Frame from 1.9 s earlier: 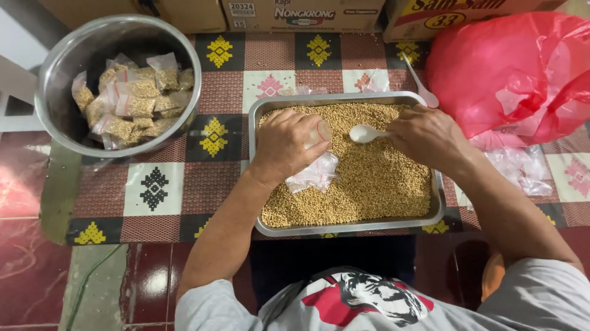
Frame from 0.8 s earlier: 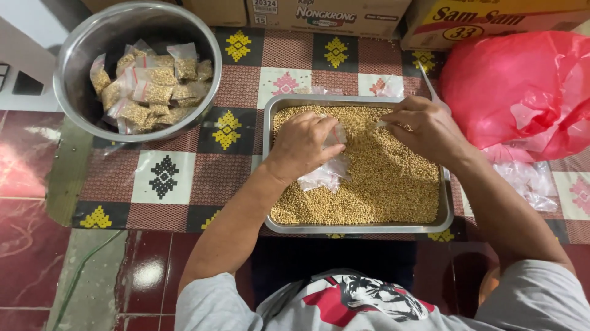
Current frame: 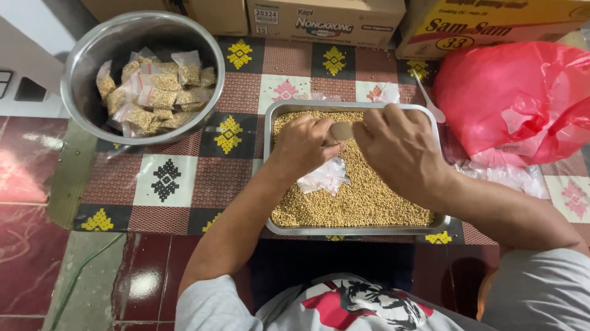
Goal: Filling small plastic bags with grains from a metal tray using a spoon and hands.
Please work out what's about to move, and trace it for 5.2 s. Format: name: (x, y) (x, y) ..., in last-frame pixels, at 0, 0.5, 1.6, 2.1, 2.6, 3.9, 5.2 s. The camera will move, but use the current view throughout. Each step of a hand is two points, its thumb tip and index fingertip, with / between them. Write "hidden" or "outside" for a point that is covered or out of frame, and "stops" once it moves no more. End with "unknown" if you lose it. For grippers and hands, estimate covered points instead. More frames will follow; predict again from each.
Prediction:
white plastic spoon: (345, 131) (371, 143) stops
small clear zip bag: (332, 138) (337, 134) (341, 147) (340, 148) (341, 148) (324, 128) hidden
left hand: (342, 148)/(328, 130) (351, 147)/(342, 129) (347, 146)/(349, 147) (342, 149)/(345, 150) (345, 147)/(346, 149) (328, 127)/(332, 129) (341, 141)/(336, 141)
right hand: (374, 136)/(369, 134) (376, 153)/(372, 143) (353, 142)/(351, 139) (350, 146)/(348, 144) (354, 145)/(351, 143) (358, 139)/(353, 131) (349, 149)/(349, 138)

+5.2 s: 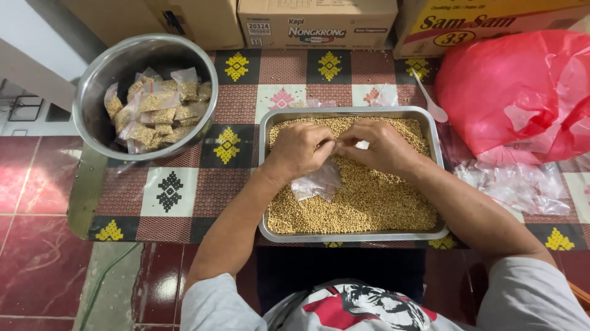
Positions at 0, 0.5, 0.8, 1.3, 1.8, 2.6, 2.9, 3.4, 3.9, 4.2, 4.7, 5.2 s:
small clear zip bag: (335, 145) (338, 134) (339, 134) (342, 132) (339, 131) (340, 141) (335, 132) (336, 153) (341, 158) (340, 148) (346, 134) (334, 138)
left hand: (333, 147)/(329, 147) (328, 138)/(331, 143) (335, 143)/(339, 132) (331, 137)/(329, 139) (328, 132)/(327, 136) (337, 147)/(339, 147) (328, 137)/(333, 137) (329, 157)/(339, 160) (335, 163)/(337, 164) (339, 151)/(339, 142) (332, 154)/(330, 161) (340, 145)/(330, 135)
right hand: (341, 154)/(340, 143) (353, 127)/(350, 131) (349, 136)/(348, 135) (356, 125)/(353, 131) (358, 128)/(355, 134) (347, 142)/(346, 139) (352, 138)/(346, 135) (345, 152)/(341, 154) (344, 151)/(339, 149) (349, 138)/(347, 138) (357, 122)/(357, 122) (343, 140)/(344, 137)

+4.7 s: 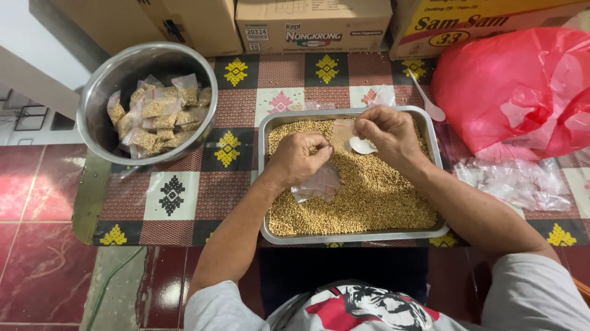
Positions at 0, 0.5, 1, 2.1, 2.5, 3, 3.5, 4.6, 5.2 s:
white plastic spoon: (365, 145) (365, 145) (365, 145) (365, 145) (365, 145) (354, 146) (360, 141) (337, 137) (333, 141)
small clear zip bag: (343, 134) (332, 139) (334, 140) (329, 148) (328, 150) (324, 143) (319, 144) (320, 144) (324, 145)
left hand: (330, 154)/(328, 161) (338, 145)/(328, 136) (332, 144)/(336, 139) (338, 159)/(329, 141) (340, 160)/(329, 145) (332, 148)/(322, 136) (330, 142)/(317, 139) (334, 154)/(323, 143) (336, 155)/(326, 142)
right hand: (354, 122)/(354, 122) (341, 140)/(341, 138) (344, 144)/(344, 135) (341, 149)/(337, 151) (340, 153)/(336, 153) (364, 146)/(361, 140) (377, 142)/(381, 140) (362, 133)/(361, 128) (359, 134)/(364, 132)

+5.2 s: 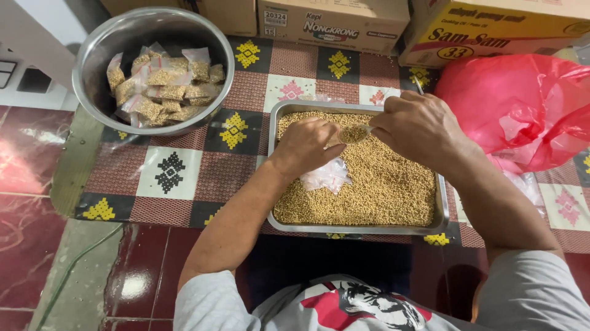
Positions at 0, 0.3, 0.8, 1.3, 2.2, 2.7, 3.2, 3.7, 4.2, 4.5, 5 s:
white plastic spoon: (358, 133) (358, 130) (358, 125) (372, 136) (367, 148) stops
small clear zip bag: (335, 139) (338, 138) (340, 134) (332, 126) (347, 132) (352, 134) (351, 138) (345, 143) (346, 145) stops
left hand: (345, 150)/(336, 137) (343, 149)/(336, 134) (347, 150)/(338, 135) (342, 132)/(338, 127) (341, 135)/(348, 137) (343, 148)/(348, 146) (342, 137)/(347, 137) (345, 143)/(348, 143) (345, 146)/(348, 146) stops
right hand: (376, 131)/(380, 129) (381, 125)/(385, 126) (384, 125)/(386, 122) (399, 134)/(404, 134) (365, 126)/(362, 126) (368, 124)/(367, 125) (365, 132)/(359, 132) (358, 140)/(354, 140) stops

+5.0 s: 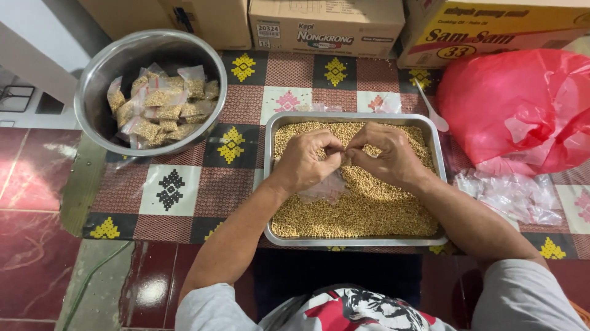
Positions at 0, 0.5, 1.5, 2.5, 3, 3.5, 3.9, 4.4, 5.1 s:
small clear zip bag: (344, 157) (341, 158) (338, 155) (184, 94) stops
left hand: (340, 159)/(343, 160) (339, 159)/(341, 160) (338, 151)/(337, 156) (292, 133)/(290, 131) (284, 155)/(284, 159) (355, 132)/(348, 141) (357, 137)/(352, 138) (348, 137)/(351, 147) (349, 151)/(351, 131)
right hand: (350, 153)/(346, 152) (349, 155)/(345, 152) (357, 150)/(353, 148) (356, 148)/(351, 145) (353, 150)/(350, 148) (358, 147)/(352, 139) (360, 140)/(357, 141) (355, 150)/(351, 148) (355, 148)/(348, 144)

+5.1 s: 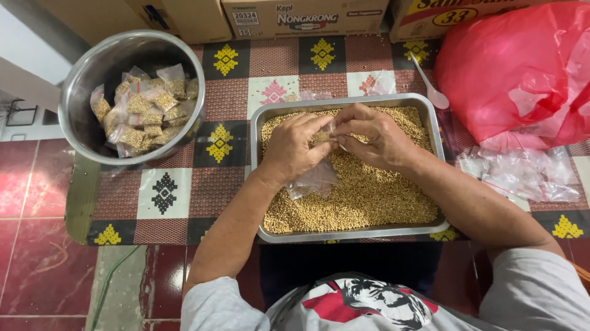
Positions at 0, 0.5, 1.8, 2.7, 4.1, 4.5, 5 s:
white plastic spoon: (344, 146) (344, 146) (344, 146) (355, 146) (344, 133) (335, 136) (338, 132)
left hand: (333, 144)/(334, 122) (335, 144)/(333, 118) (332, 147)/(329, 124) (332, 144)/(324, 125) (335, 154)/(323, 136) (333, 151)/(319, 139) (336, 155)/(319, 141)
right hand: (340, 141)/(331, 137) (341, 138)/(337, 133) (342, 136)/(336, 132) (376, 149)/(377, 146) (368, 127)/(367, 125) (364, 131)/(365, 133) (366, 132)/(368, 136)

